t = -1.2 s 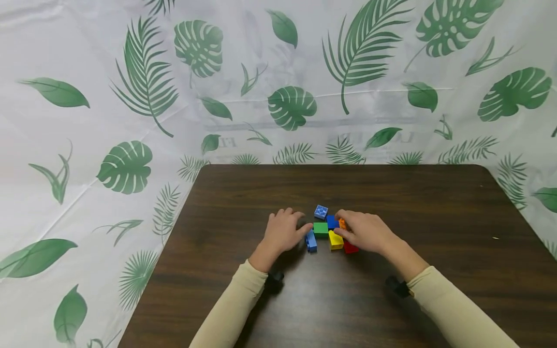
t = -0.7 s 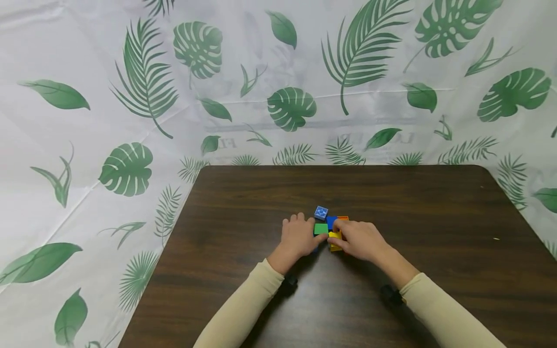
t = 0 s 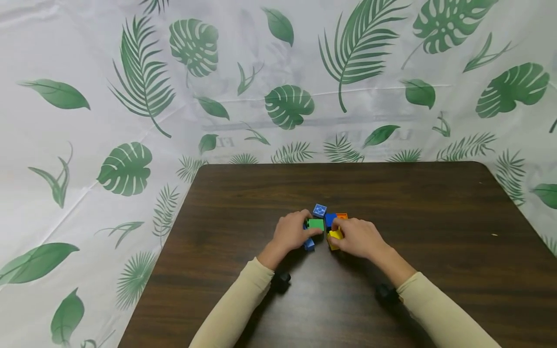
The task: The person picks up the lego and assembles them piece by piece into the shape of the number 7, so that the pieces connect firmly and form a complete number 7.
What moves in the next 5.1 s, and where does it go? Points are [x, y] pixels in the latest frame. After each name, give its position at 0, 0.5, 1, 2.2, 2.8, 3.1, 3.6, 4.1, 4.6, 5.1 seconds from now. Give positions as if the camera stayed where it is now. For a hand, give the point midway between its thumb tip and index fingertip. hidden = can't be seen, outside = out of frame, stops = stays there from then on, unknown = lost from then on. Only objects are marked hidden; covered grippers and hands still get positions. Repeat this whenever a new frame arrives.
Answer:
yellow square brick: [334, 239] [331, 231] [326, 220] [316, 224] stops
right hand: [335, 237] [335, 228] [327, 218] [318, 223] [319, 224] [319, 224] [327, 220] [330, 219] [330, 224] [332, 227]

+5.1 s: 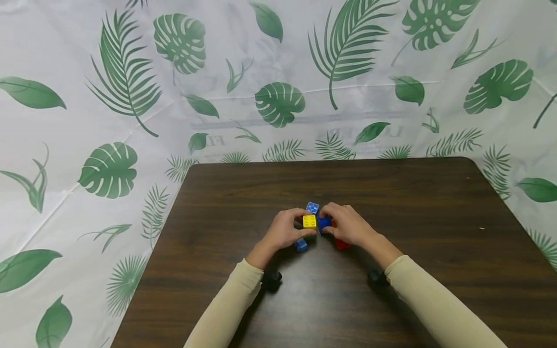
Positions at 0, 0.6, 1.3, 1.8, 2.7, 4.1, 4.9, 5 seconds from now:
dark blue square brick: [325, 222] [325, 218] [314, 211] [310, 215] stops
right hand: [325, 225] [325, 217] [314, 210] [310, 214] stops

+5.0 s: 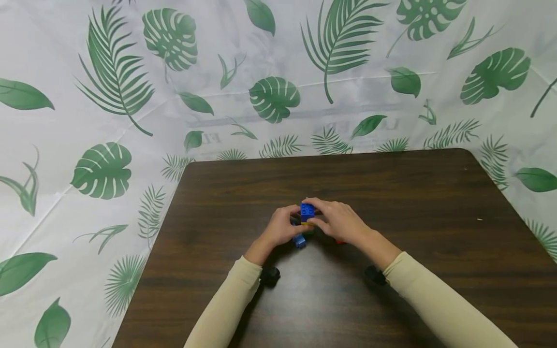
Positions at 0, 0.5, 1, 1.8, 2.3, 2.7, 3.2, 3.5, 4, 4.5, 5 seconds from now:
flat orange rectangular brick: [331, 213] [331, 213] [334, 214] [335, 213] [334, 202] [325, 194] [312, 193] [301, 201] [298, 208] stops
right hand: [308, 211] [319, 208] [339, 214] [344, 217] [341, 206] [333, 199] [319, 200] [310, 206] [307, 212] stops

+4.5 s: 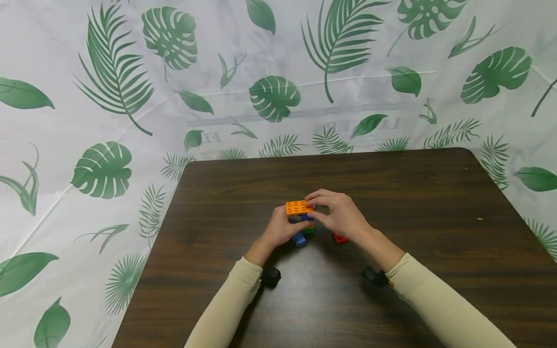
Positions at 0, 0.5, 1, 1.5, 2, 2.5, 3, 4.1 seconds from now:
flat red square brick: [340, 239] [340, 239] [340, 239] [340, 239] [340, 239] [340, 239] [340, 234] [304, 248]
left hand: [313, 216] [313, 216] [313, 216] [313, 216] [313, 216] [314, 217] [312, 212] [298, 243]
right hand: [309, 212] [310, 213] [310, 213] [310, 213] [311, 214] [317, 211] [335, 236] [303, 249]

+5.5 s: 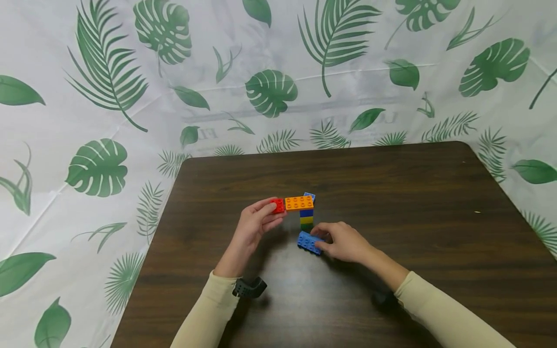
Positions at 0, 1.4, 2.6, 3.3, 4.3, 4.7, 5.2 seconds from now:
light blue rectangular brick: [310, 243] [301, 208] [286, 201] stops
right hand: [315, 241] [305, 210] [293, 192] [294, 197] [292, 194] stops

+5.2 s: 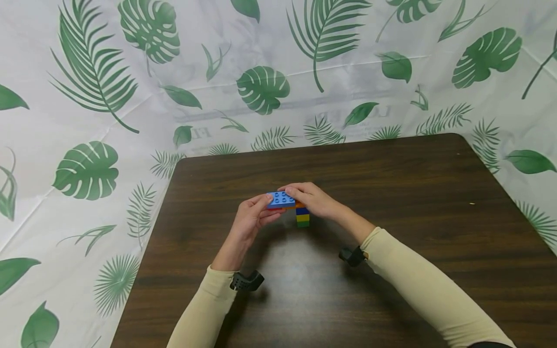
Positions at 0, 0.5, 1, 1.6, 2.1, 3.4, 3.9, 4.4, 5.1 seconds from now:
light blue square brick: hidden hidden [304, 191] [312, 200] [316, 200] [321, 185] [304, 193] stops
right hand: [286, 190] [288, 191] [306, 188] [311, 202] [318, 200] [317, 184] [305, 194] [300, 197] [301, 197]

